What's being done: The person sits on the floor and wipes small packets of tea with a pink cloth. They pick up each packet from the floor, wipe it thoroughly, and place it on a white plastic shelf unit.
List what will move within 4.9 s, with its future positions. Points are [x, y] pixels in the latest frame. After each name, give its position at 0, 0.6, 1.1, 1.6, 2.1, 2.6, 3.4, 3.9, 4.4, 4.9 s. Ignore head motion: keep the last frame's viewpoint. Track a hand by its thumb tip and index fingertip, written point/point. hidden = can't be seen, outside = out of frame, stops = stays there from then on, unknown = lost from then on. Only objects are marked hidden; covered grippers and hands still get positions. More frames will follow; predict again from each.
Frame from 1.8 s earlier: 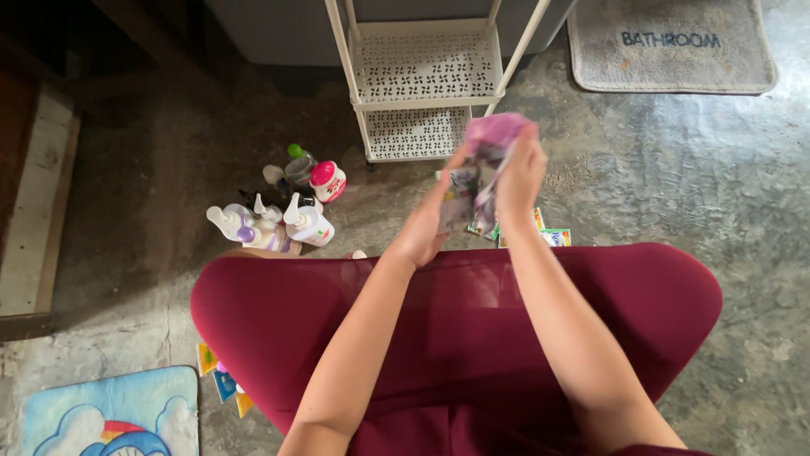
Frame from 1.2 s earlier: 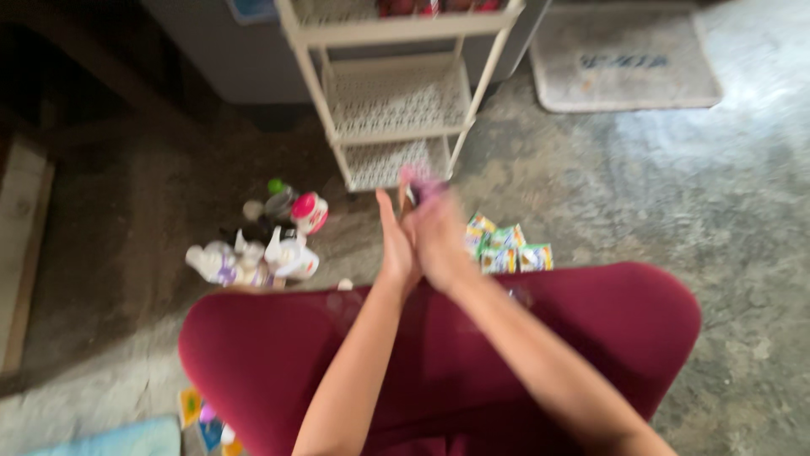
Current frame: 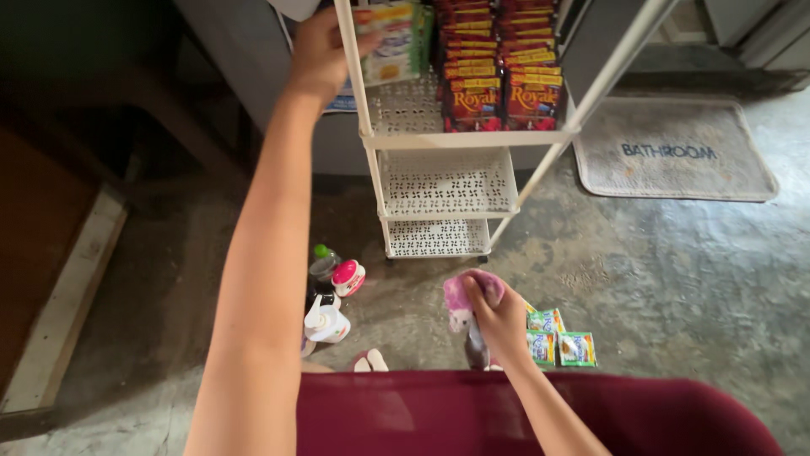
pink cloth: [468, 304] [460, 288] [469, 293] [499, 322] [495, 305] [495, 255] [467, 307] [452, 314] [509, 278] [478, 286]
green and white Royale packet: [492, 314] [492, 314] [492, 314] [492, 314] [467, 302] [444, 267] hidden hidden [457, 291] [424, 314]
left hand: [377, 39]/[365, 20] [384, 31]/[358, 31] [337, 245]/[332, 232] [470, 327]/[458, 328] [468, 262]/[445, 255] [438, 251]/[483, 249] [458, 291]/[496, 274] [458, 296]/[485, 281] [435, 279]/[469, 292] [415, 271]/[473, 262]
right hand: [469, 283]/[468, 277] [457, 276]/[461, 277] [466, 277]/[473, 280] [495, 304]/[505, 286] [477, 296]/[483, 288] [495, 247]/[507, 238] [458, 304]/[446, 273] [448, 321]/[432, 291] [519, 264]/[512, 267] [492, 302]/[474, 283]

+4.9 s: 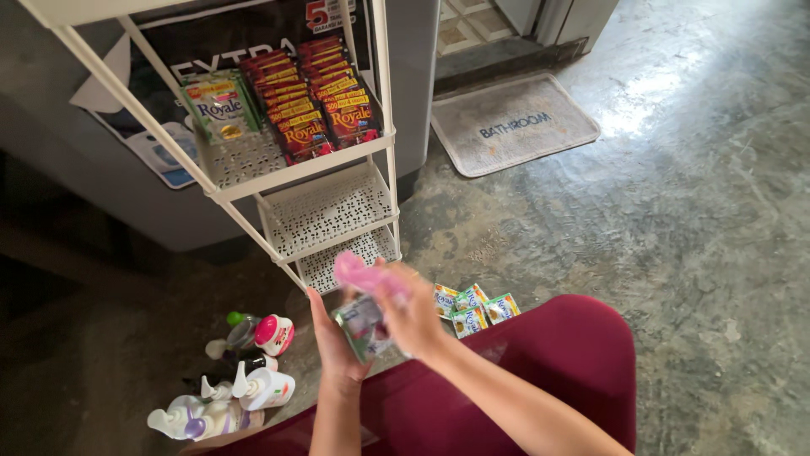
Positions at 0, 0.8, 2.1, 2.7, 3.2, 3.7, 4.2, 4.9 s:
pink cloth: [364, 279] [384, 250] [370, 310] [379, 279] [382, 269] [382, 264] [381, 267] [388, 280]
green and white Royale packet: [363, 327] [396, 333] [378, 289] [128, 165] [190, 87] [192, 91] [193, 95] hidden
left hand: [311, 290]/[364, 261] [357, 284]/[398, 287] [362, 280]/[392, 280] [119, 156]/[103, 138] [200, 82]/[180, 65] unknown
right hand: [379, 286]/[363, 277] [403, 234]/[388, 242] [368, 303]/[378, 303] [399, 248]/[402, 277] [399, 246]/[396, 275] [400, 244]/[394, 274] [400, 246]/[392, 270] [385, 260]/[400, 280]

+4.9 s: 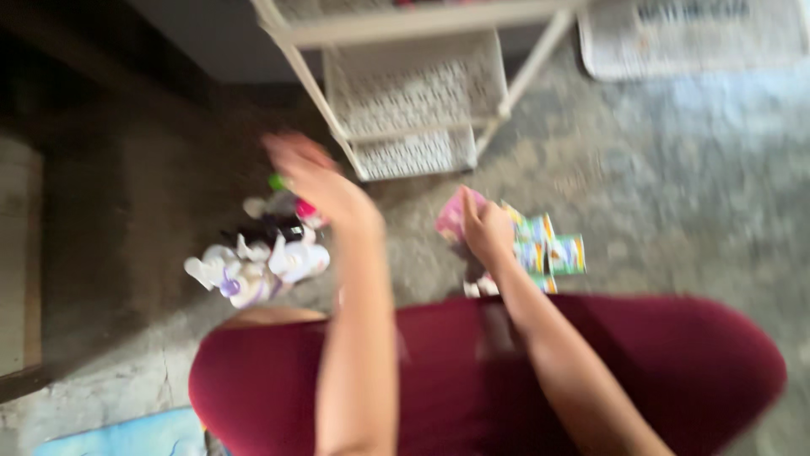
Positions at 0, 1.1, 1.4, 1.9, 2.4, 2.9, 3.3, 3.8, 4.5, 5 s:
pink cloth: [458, 218] [500, 224] [492, 226] [409, 266] [436, 229] [437, 252] [484, 244] [453, 304] [410, 309] [464, 260]
green and white Royale packet: [511, 218] [481, 219] [466, 238] [448, 226] [424, 268] [443, 267] [457, 266] [422, 263] hidden hidden
left hand: [305, 147]/[317, 143] [469, 221]/[460, 226] [435, 172]/[447, 182] [362, 221]/[447, 193] [369, 230]/[448, 204] [435, 241]/[455, 224] [431, 234]/[444, 230] [437, 252]/[445, 208] [421, 276]/[471, 240] [420, 251]/[457, 235]
right hand: [464, 195]/[471, 221] [492, 212]/[495, 202] [471, 223]/[470, 201] [417, 249]/[401, 212] [423, 263]/[418, 213] [439, 249]/[443, 229] [467, 227]/[483, 226] [442, 277]/[437, 258] [408, 310]/[384, 269] [433, 271]/[419, 245]

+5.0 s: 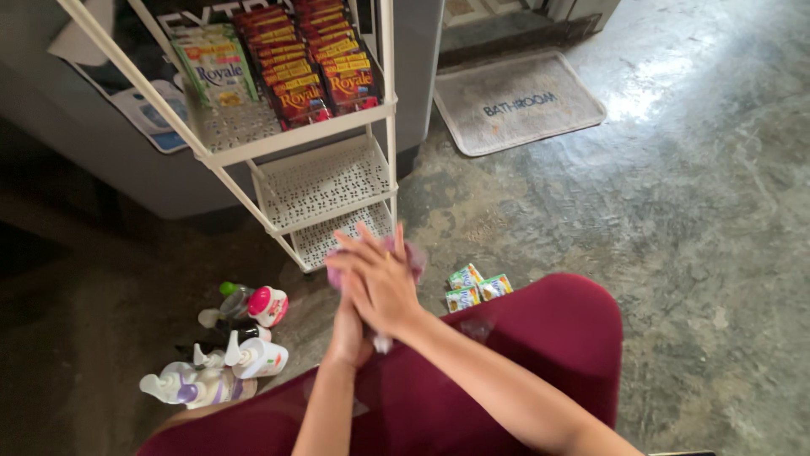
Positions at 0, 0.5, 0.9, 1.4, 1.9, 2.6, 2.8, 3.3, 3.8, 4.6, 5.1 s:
pink cloth: [370, 263] [368, 277] [399, 265] [418, 257] [344, 301] [376, 270] [391, 259] [394, 241] [375, 247] [386, 244] hidden
green and white Royale packet: hidden hidden hidden [352, 290] [369, 302] [391, 317] [383, 280] [125, 205] [202, 62] [219, 76] hidden
left hand: [345, 278]/[377, 264] [370, 275]/[386, 275] [357, 269]/[397, 272] [304, 269]/[351, 238] [293, 279]/[362, 254] [398, 287]/[403, 277] [390, 300]/[398, 296] [146, 233]/[143, 214] [205, 75]/[184, 55] [193, 87]/[156, 74] [425, 276]/[419, 285]
right hand: [346, 275]/[335, 264] [377, 249]/[371, 267] [417, 227]/[402, 255] [425, 221]/[414, 230] [329, 305]/[318, 276] [381, 231]/[371, 256] [406, 214]/[383, 238] [417, 196]/[396, 225] [392, 207]/[378, 237] [404, 204]/[386, 225] [427, 288]/[437, 284]

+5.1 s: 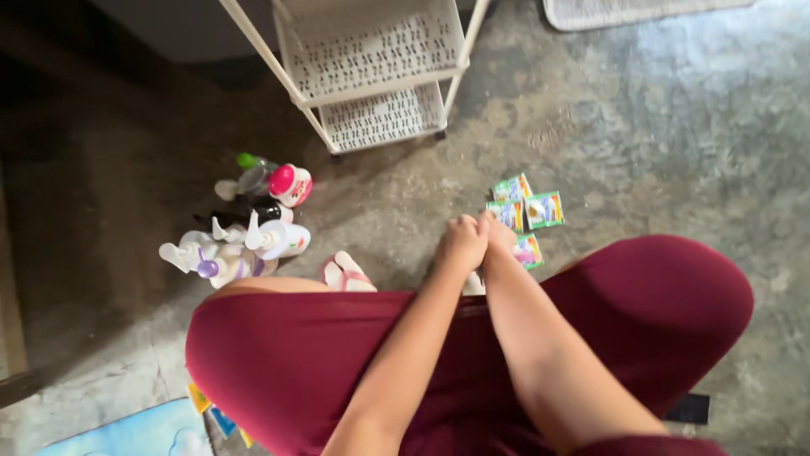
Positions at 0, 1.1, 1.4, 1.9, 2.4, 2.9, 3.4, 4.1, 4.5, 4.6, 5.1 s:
pink cloth: hidden [538, 263] [534, 240] [471, 226] [410, 227] [404, 272] [395, 249] [460, 210] [407, 250] [385, 264] [386, 196]
green and white Royale packet: [505, 215] [497, 224] [470, 203] [413, 226] [397, 216] [441, 198] [437, 201] [431, 205] [396, 214] [424, 186] [405, 228]
left hand: [480, 218]/[468, 224] [493, 254]/[474, 244] [473, 200]/[460, 203] [365, 165]/[432, 174] [351, 198]/[415, 173] [373, 204]/[430, 174] [364, 202]/[434, 182] [402, 189]/[453, 190] [340, 190]/[419, 164] [336, 200]/[423, 169] [348, 197]/[408, 168]
right hand: [473, 224]/[484, 220] [498, 225]/[522, 223] [495, 203]/[500, 205] [427, 213]/[423, 197] [406, 207]/[393, 170] [387, 203]/[414, 161] [396, 236]/[386, 203] [445, 194]/[466, 188] [401, 272]/[397, 240] [377, 281]/[370, 231] [395, 196]/[390, 154]

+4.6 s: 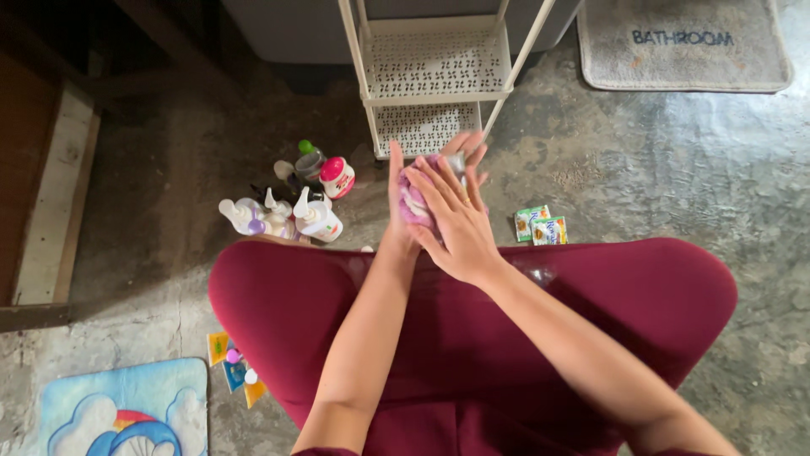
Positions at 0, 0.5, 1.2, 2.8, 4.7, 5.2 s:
pink cloth: [424, 193] [430, 148] [479, 179] [471, 189] [458, 182] [486, 258]
green and white Royale packet: [456, 165] [430, 201] [467, 205] [311, 91] outside hidden
left hand: [389, 142]/[464, 131] [399, 143]/[449, 136] [471, 172]/[472, 180] [302, 80]/[311, 71] outside [475, 232]/[467, 233]
right hand: [416, 204]/[417, 163] [438, 147]/[439, 115] [493, 132]/[475, 149] [506, 154]/[480, 154] [485, 145]/[464, 152] [495, 222]/[511, 228]

